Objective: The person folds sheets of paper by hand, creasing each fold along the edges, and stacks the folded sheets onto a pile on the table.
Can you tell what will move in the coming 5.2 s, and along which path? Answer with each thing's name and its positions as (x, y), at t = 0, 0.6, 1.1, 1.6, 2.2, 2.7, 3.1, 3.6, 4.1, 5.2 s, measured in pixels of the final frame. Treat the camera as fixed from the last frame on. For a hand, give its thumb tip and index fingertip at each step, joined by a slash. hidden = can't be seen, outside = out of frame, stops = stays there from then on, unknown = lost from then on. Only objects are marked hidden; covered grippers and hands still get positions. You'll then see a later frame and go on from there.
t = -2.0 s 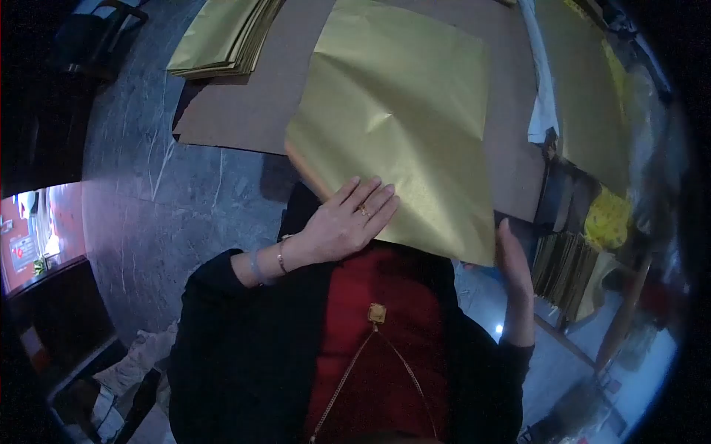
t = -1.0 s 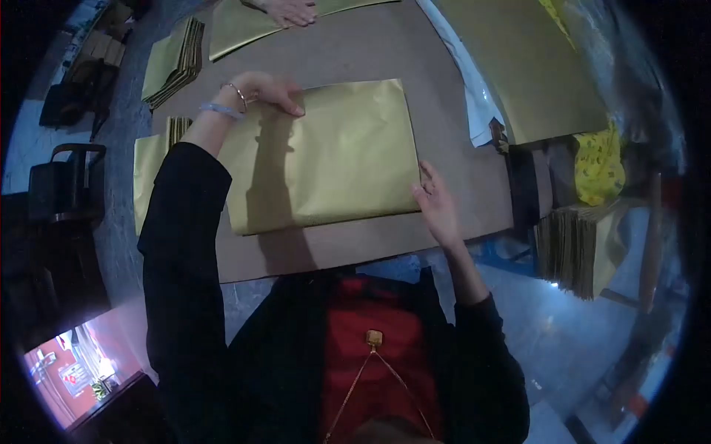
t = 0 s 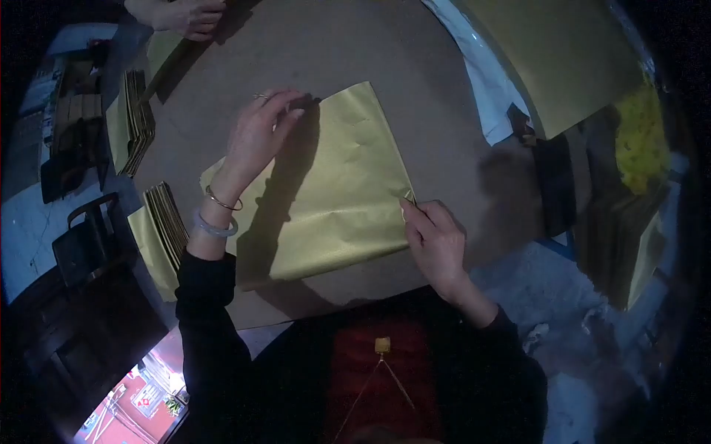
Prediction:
folded gold paper sheet: (317, 189) (328, 176) (330, 176) (330, 176) (332, 174) (332, 175) (324, 185) (325, 200) (328, 195) (332, 192)
left hand: (296, 116)/(295, 98) (357, 91)/(353, 82) (363, 88)/(358, 83) (362, 84)/(358, 80) (362, 86)/(358, 81) (366, 87)/(361, 83) (366, 85)/(360, 83) (367, 84)/(359, 80) (366, 83)/(360, 78) (355, 80)/(354, 74)
right hand: (411, 222)/(404, 205) (409, 222)/(405, 198) (410, 222)/(406, 197) (412, 222)/(409, 197) (410, 222)/(405, 196) (410, 223)/(406, 198) (417, 239)/(413, 210) (429, 239)/(428, 216) (430, 234)/(437, 212) (357, 122)/(365, 84)

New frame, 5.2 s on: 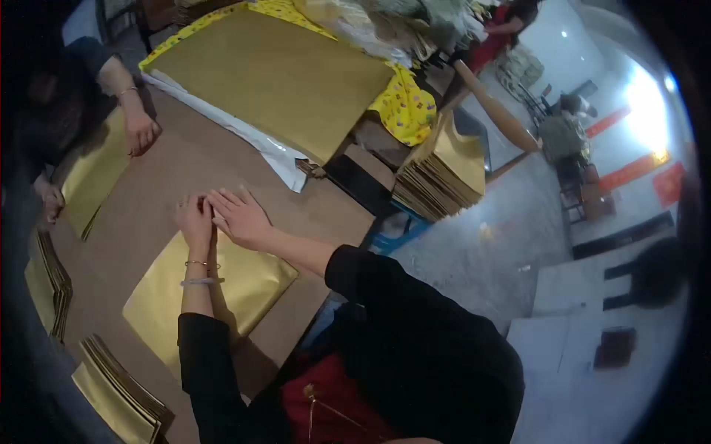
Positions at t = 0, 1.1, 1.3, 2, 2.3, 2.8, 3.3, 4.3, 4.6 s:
folded gold paper sheet: (222, 283) (213, 296) (212, 292) (208, 290) (211, 289) (209, 291) (206, 292) (200, 300) (199, 302)
left hand: (205, 199)/(203, 197) (184, 280)/(163, 267) (183, 279)/(163, 266) (174, 289)/(151, 279) (173, 287)/(149, 277) (173, 288)/(148, 279) (173, 289)/(149, 280) (261, 259)/(238, 247) (253, 274)/(232, 263)
right hand: (216, 222)/(212, 196) (226, 216)/(214, 197) (226, 216)/(213, 197) (226, 218)/(216, 197) (225, 217)/(216, 197) (242, 246)/(229, 225) (251, 250)/(239, 229) (264, 257)/(249, 238) (265, 256)/(248, 239)

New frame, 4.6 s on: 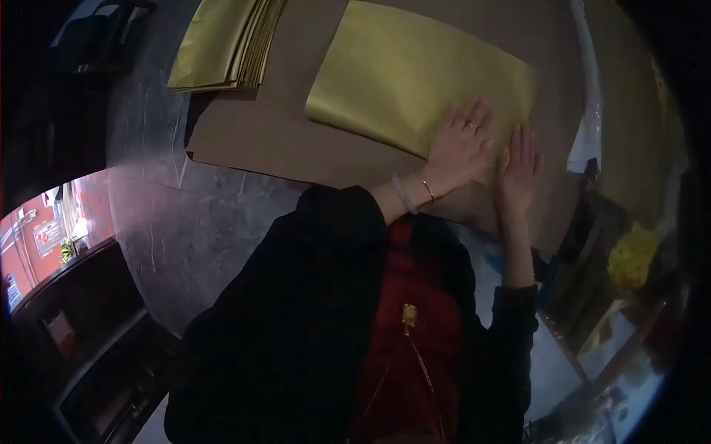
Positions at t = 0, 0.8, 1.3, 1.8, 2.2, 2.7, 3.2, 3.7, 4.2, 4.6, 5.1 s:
folded gold paper sheet: (420, 83) (431, 88) (441, 88) (439, 88) (435, 85) (432, 81) (429, 80) (419, 88) (448, 100) (447, 95) (460, 98)
left hand: (487, 142)/(489, 113) (359, 89)/(346, 59) (357, 91)/(350, 59) unknown
right hand: (507, 150)/(517, 126) (508, 150)/(518, 126) (326, 117)/(334, 74) (457, 155)/(476, 115) (492, 127)/(496, 91) (518, 77)/(519, 48) (510, 169)/(517, 172) (506, 171)/(507, 177) (527, 194)/(523, 196) (517, 167)/(518, 159) (515, 176)/(516, 164)

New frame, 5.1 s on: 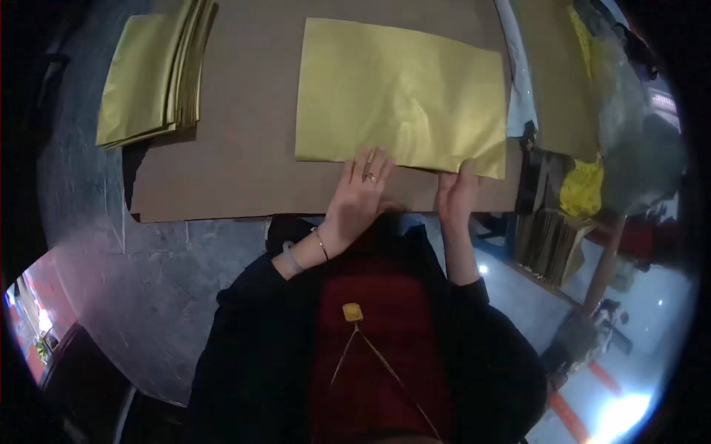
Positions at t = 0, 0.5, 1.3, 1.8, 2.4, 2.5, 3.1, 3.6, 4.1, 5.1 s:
folded gold paper sheet: (402, 98) (405, 101) (356, 86) (350, 89) (347, 90) (347, 90) (350, 86) (353, 84) (354, 97) (363, 82)
left hand: (395, 206)/(392, 159) (406, 205)/(404, 162) (322, 195)/(310, 158) (319, 194)/(309, 162) (316, 195)/(302, 164) (317, 196)/(303, 164) (320, 193)/(307, 158) (321, 195)/(305, 160) (340, 173)/(322, 150) (370, 154)/(348, 107)
right hand: (466, 159)/(463, 147) (454, 158)/(458, 145) (342, 151)/(330, 115) (329, 163)/(314, 128) (316, 163)/(306, 127) (315, 163)/(306, 127) (317, 160)/(309, 125) (320, 115)/(307, 86) (317, 58)/(307, 35) (363, 140)/(340, 104)

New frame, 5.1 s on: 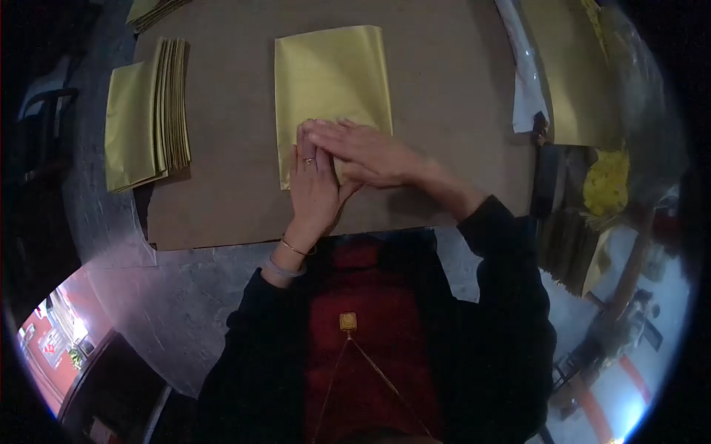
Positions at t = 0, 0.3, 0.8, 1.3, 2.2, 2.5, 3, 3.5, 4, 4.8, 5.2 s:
folded gold paper sheet: (333, 102) (334, 108) (332, 100) (334, 109) (336, 108) (342, 88) (112, 109) (133, 126) (127, 124) stops
left hand: (356, 173)/(324, 129) (363, 178)/(324, 130) (358, 176)/(321, 129) (335, 168)/(296, 131) (290, 166)/(281, 157) (281, 164)/(274, 150) (92, 185)/(92, 177) (110, 177)/(110, 175) (98, 179)/(106, 166) (537, 129)/(551, 125) (557, 120)/(571, 117)
right hand: (336, 167)/(309, 131) (339, 62)/(324, 28) (346, 160)/(318, 128) (377, 63)/(382, 33) (383, 163)/(382, 158) (389, 173)/(383, 160) (162, 168)/(162, 121) (155, 179)/(151, 150) (152, 188)/(148, 164) (569, 163)/(577, 157) (569, 148)/(575, 133)

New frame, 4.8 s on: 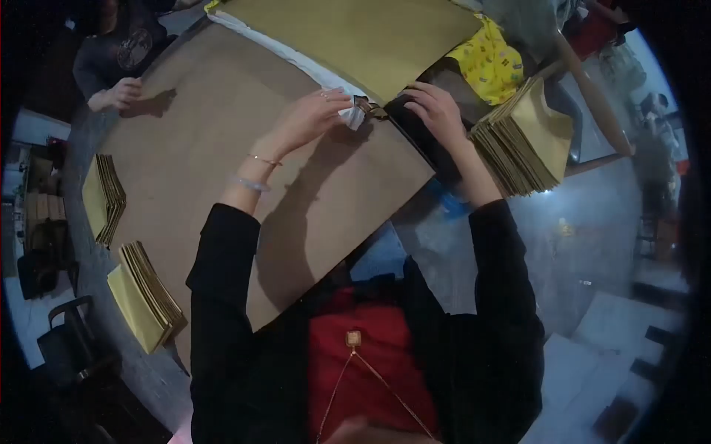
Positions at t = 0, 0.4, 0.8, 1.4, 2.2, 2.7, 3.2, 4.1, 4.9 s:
large gold paper sheet: (355, 28) (355, 28) (355, 28) (355, 32) (356, 27) (353, 28) (352, 25) (354, 13) (320, 86)
left hand: (340, 123)/(350, 105) (366, 89)/(379, 71) (363, 85)/(374, 72) (367, 72)/(365, 72) (370, 70)/(367, 71) (369, 65)/(361, 67) (369, 64)/(360, 66) (359, 62)/(370, 52) (264, 229)/(272, 224)
right hand: (407, 105)/(408, 93) (404, 92)/(396, 76) (406, 89)/(399, 78) (401, 100)/(398, 86) (395, 101)/(391, 87) (397, 91)/(395, 86) (395, 76)/(396, 76) (400, 62)/(405, 43) (446, 98)/(479, 99)

